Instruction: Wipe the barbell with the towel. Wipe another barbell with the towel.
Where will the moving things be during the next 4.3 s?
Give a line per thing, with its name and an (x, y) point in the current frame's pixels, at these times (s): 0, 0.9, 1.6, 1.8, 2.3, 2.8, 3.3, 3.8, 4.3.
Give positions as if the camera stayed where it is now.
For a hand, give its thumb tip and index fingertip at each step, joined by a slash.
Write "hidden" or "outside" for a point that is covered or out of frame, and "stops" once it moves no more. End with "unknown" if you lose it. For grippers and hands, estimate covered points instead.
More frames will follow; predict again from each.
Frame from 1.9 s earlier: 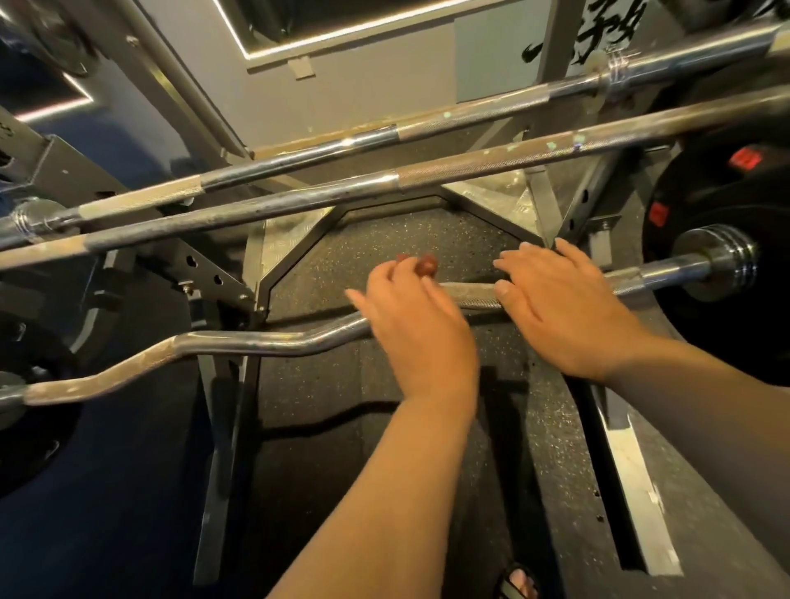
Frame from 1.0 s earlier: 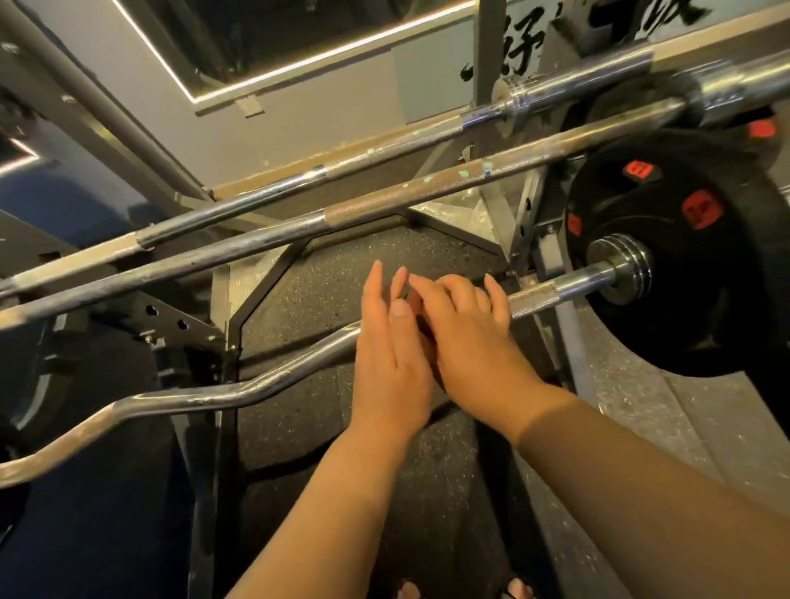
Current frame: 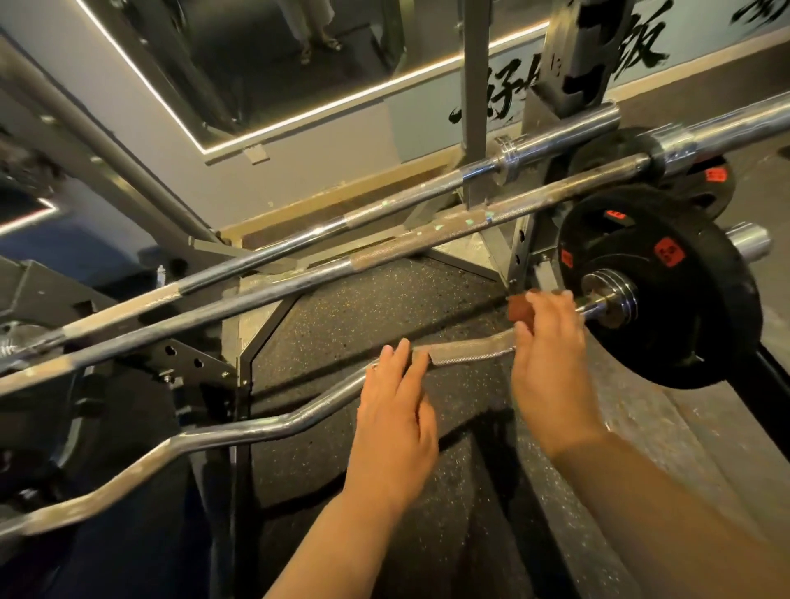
reddish-brown towel: (521, 309) (127, 315) hidden hidden hidden hidden (350, 278) (382, 304) (344, 276)
left hand: (424, 391)/(426, 340) outside unknown
right hand: (516, 327)/(518, 295) (209, 269)/(200, 262) unknown

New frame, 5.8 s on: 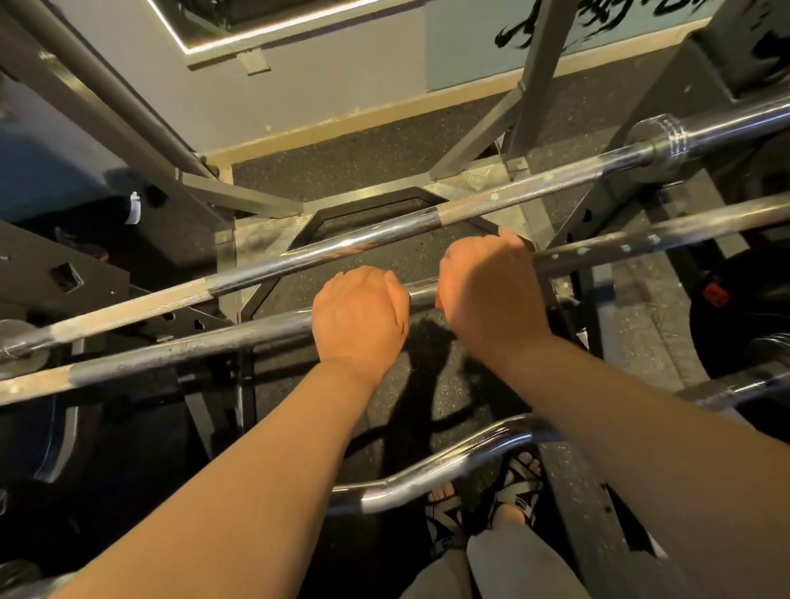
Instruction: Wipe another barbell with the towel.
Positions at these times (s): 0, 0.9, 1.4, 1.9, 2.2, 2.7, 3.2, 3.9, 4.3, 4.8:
reddish-brown towel: hidden (526, 239) (566, 228) (590, 221) (497, 245) (536, 239) (563, 230) (662, 199) (577, 228) (524, 244)
left hand: (384, 272)/(382, 303) (445, 257)/(430, 281) (445, 253)/(432, 283) (444, 254)/(433, 288) (447, 252)/(433, 291) (499, 243)/(476, 269) (497, 242)/(477, 273) (496, 242)/(476, 276) (460, 253)/(453, 275) (440, 253)/(434, 279)
right hand: (454, 271)/(456, 289) (540, 239)/(532, 258) (585, 241)/(580, 241) (611, 227)/(589, 234) (499, 278)/(497, 252) (542, 262)/(538, 245) (582, 250)/(575, 236) (641, 228)/(639, 218) (591, 241)/(589, 226) (539, 249)/(540, 240)

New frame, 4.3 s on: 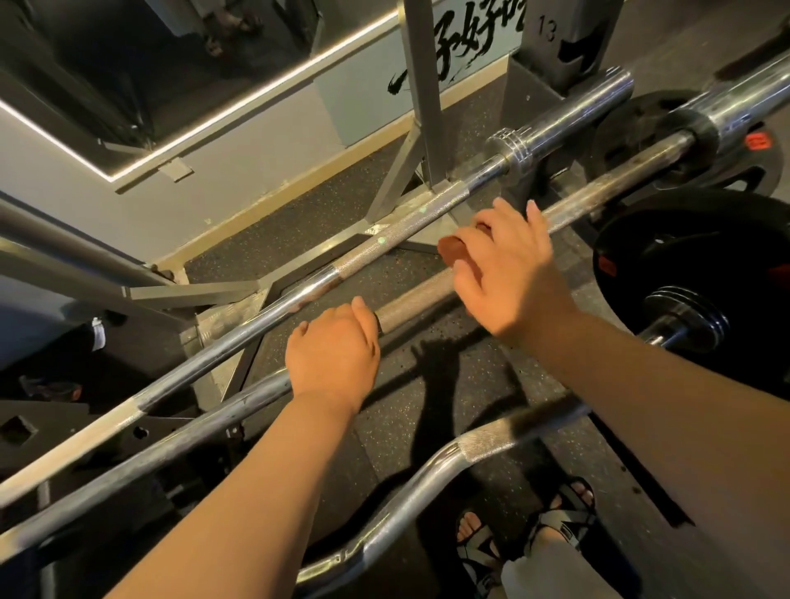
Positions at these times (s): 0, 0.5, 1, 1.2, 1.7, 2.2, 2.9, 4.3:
reddish-brown towel: (453, 248) (411, 277) (412, 276) (373, 287) (385, 277) (379, 282) (467, 239) (489, 218)
left hand: (356, 302)/(362, 323) (339, 307)/(346, 331) (319, 300)/(330, 324) (324, 303)/(334, 331) (335, 305)/(344, 336) (339, 305)/(345, 333) (341, 312)/(348, 343) (415, 267)/(412, 301)
right hand: (464, 258)/(467, 242) (420, 279)/(428, 267) (416, 277)/(423, 272) (374, 333)/(374, 297) (374, 327)/(380, 293) (378, 332)/(374, 291) (477, 259)/(476, 244) (479, 260)/(475, 234)

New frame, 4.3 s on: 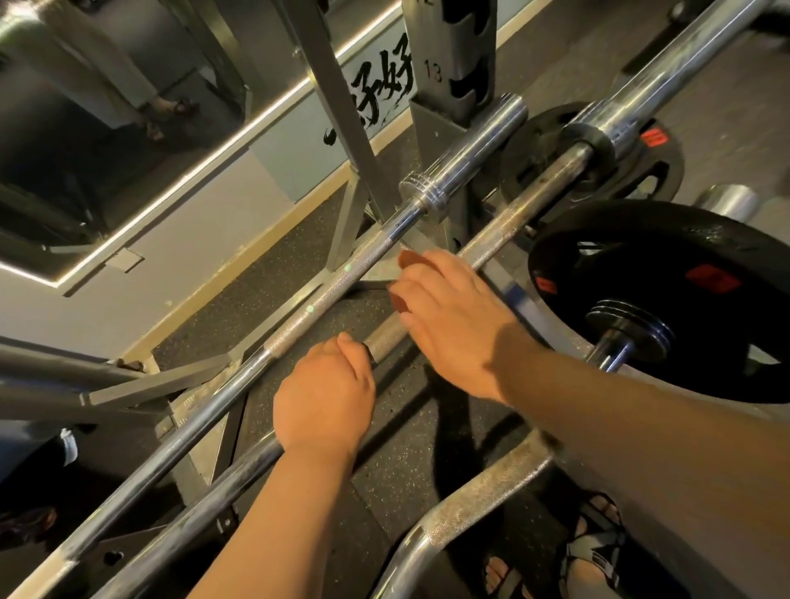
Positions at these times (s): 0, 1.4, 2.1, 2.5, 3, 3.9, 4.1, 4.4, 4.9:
reddish-brown towel: (410, 266) (466, 216) (461, 223) (458, 227) (472, 206) (547, 201) (523, 174) (537, 160) (544, 159)
left hand: (345, 332)/(353, 365) (449, 249)/(445, 282) (443, 259)/(440, 282) (443, 258)/(439, 282) (449, 252)/(442, 279) (442, 251)/(437, 280) (468, 226)/(466, 250) (491, 200)/(479, 213) (494, 201)/(486, 218)
right hand: (408, 311)/(402, 283) (475, 261)/(466, 224) (443, 244)/(463, 216) (454, 257)/(453, 233) (486, 240)/(465, 217) (525, 184)/(520, 191) (520, 189)/(514, 201) (564, 199)/(523, 172) (573, 211)/(541, 166)

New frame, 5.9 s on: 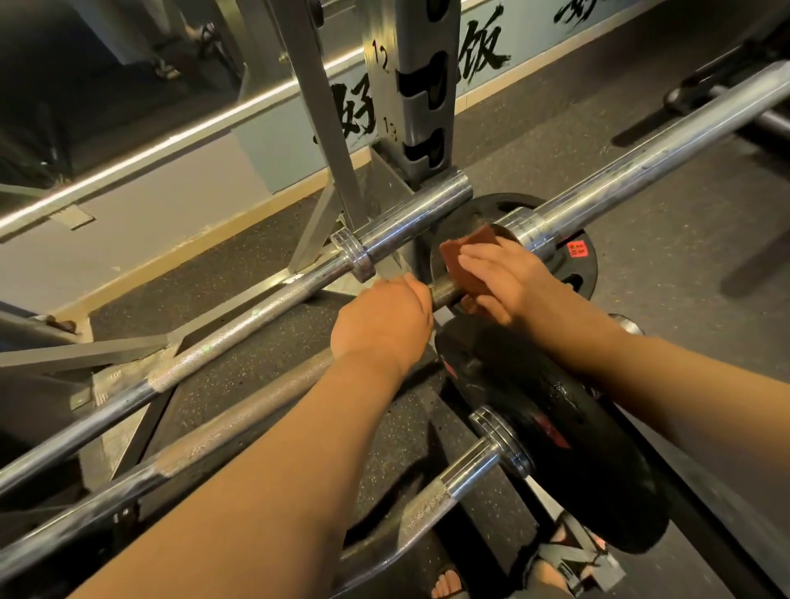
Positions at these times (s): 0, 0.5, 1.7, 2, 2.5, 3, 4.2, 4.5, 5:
reddish-brown towel: (467, 257) (460, 255) (518, 210) (491, 219) (582, 165) (592, 161) (578, 177) (678, 112) (685, 107)
left hand: (413, 292)/(405, 287) (413, 288)/(409, 299) (417, 271)/(414, 294) (416, 274)/(417, 294) (521, 199)/(529, 233) (515, 192)/(515, 212) (560, 170)/(541, 207) (562, 169)/(546, 210) (573, 176)/(567, 201)
right hand: (480, 304)/(462, 254) (477, 306)/(451, 258) (547, 243)/(532, 206) (509, 226)/(500, 209) (610, 170)/(595, 161) (608, 178)/(601, 151) (604, 200)/(580, 172) (707, 125)/(677, 109) (703, 116)/(681, 107)

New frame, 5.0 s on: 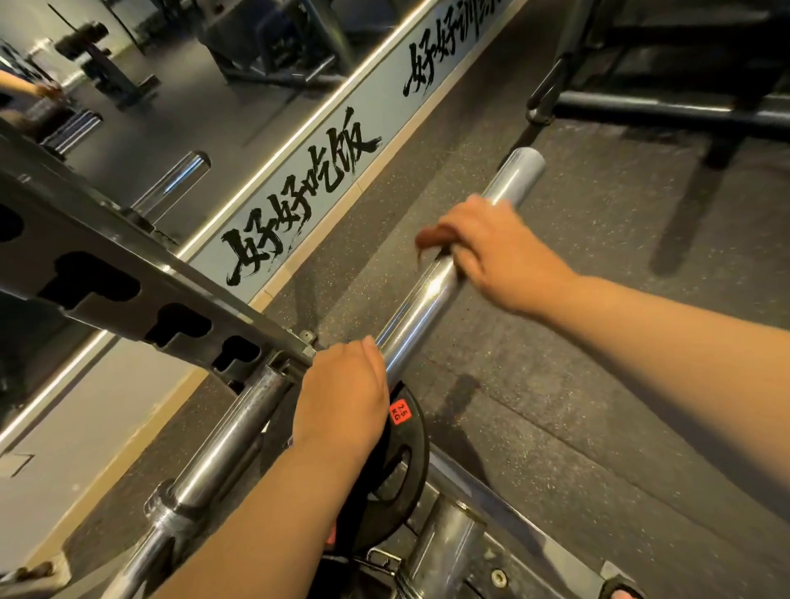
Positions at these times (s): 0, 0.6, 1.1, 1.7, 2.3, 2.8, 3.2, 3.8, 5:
reddish-brown towel: (436, 237) (465, 204) (460, 210) (494, 146) (487, 146) (509, 138) (484, 191) (485, 186) (438, 245)
left hand: (357, 347)/(366, 369) (395, 315)/(399, 330) (397, 306)/(403, 331) (402, 300)/(408, 335) (404, 300)/(408, 335) (402, 303)/(408, 336) (406, 299)/(411, 335) (401, 303)/(406, 336) (398, 309)/(401, 329)
right hand: (452, 243)/(437, 234) (480, 209)/(466, 191) (479, 220)/(462, 200) (510, 148)/(499, 145) (503, 145)/(490, 148) (522, 154)/(506, 143) (492, 216)/(500, 176) (498, 204)/(499, 169) (458, 264)/(450, 230)

